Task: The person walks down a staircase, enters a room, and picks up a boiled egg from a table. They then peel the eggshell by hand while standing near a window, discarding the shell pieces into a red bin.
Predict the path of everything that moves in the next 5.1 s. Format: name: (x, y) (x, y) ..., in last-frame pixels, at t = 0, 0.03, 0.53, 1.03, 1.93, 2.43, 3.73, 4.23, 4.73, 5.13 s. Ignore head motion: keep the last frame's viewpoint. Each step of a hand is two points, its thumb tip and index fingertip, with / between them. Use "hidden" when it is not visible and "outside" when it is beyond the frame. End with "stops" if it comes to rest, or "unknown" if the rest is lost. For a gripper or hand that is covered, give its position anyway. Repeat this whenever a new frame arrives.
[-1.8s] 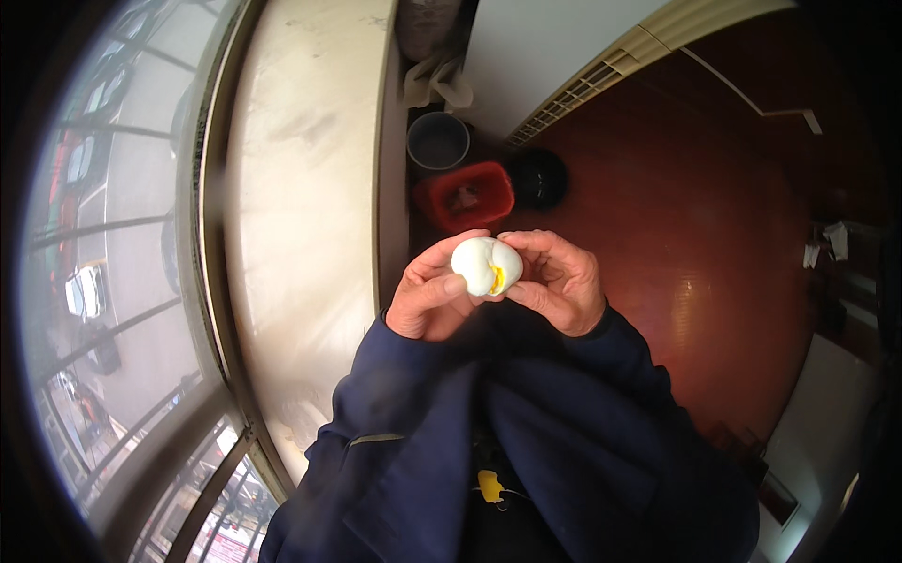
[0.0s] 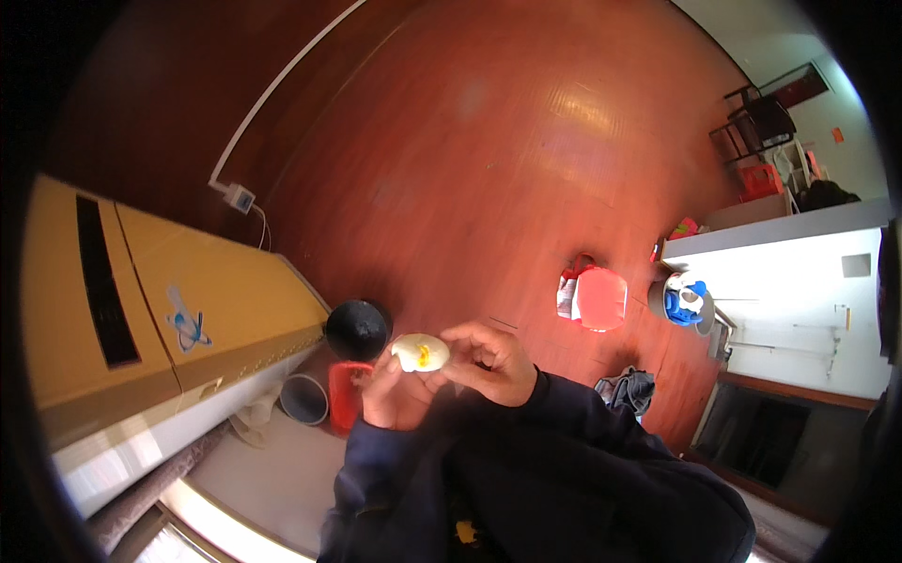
peeled boiled egg: (420, 352) (423, 347) (488, 239) (493, 209) (344, 385) (319, 462) (320, 495) (323, 493) (330, 469) (328, 465)
left hand: (389, 363)/(415, 335) (393, 356)/(420, 332) (460, 242)/(479, 226) (465, 210)/(482, 198) (327, 409)/(335, 377) (310, 485)/(309, 455) (316, 517)/(311, 488) (315, 513)/(310, 483) (319, 490)/(318, 460) (319, 486)/(317, 458)
right hand: (448, 370)/(441, 340) (452, 365)/(445, 336) (784, 141)/(790, 102) (778, 110)/(782, 71) (738, 122)/(723, 0) (631, 351)/outside unknown

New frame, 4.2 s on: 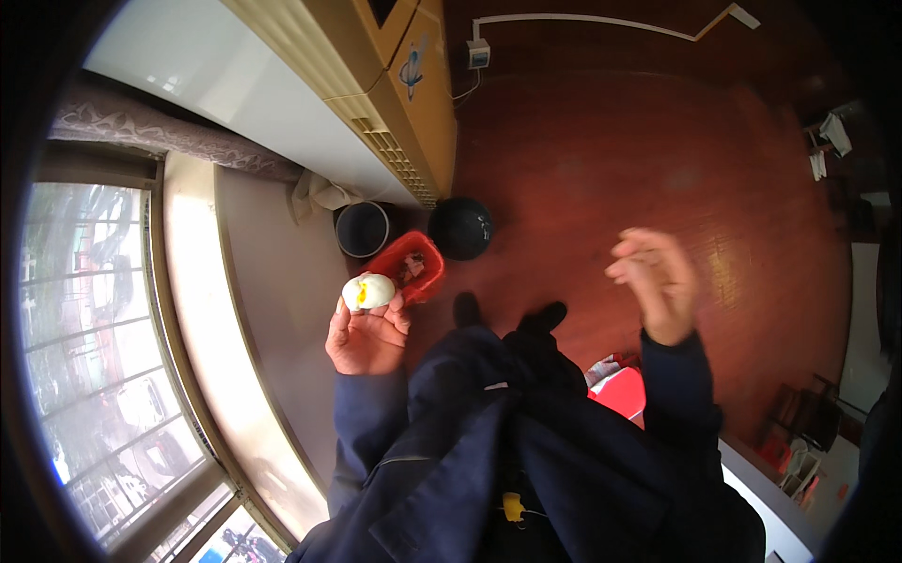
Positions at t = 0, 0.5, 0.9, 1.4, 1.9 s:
peeled boiled egg: (368, 291) (399, 279) (397, 276) stops
left hand: (336, 301)/(365, 273) (366, 286)/(396, 263) (366, 284)/(393, 262) stops
right hand: (632, 266)/(629, 240) (570, 398)/(574, 401) (564, 405)/(570, 405) (562, 381)/(570, 377) (557, 387)/(565, 380)

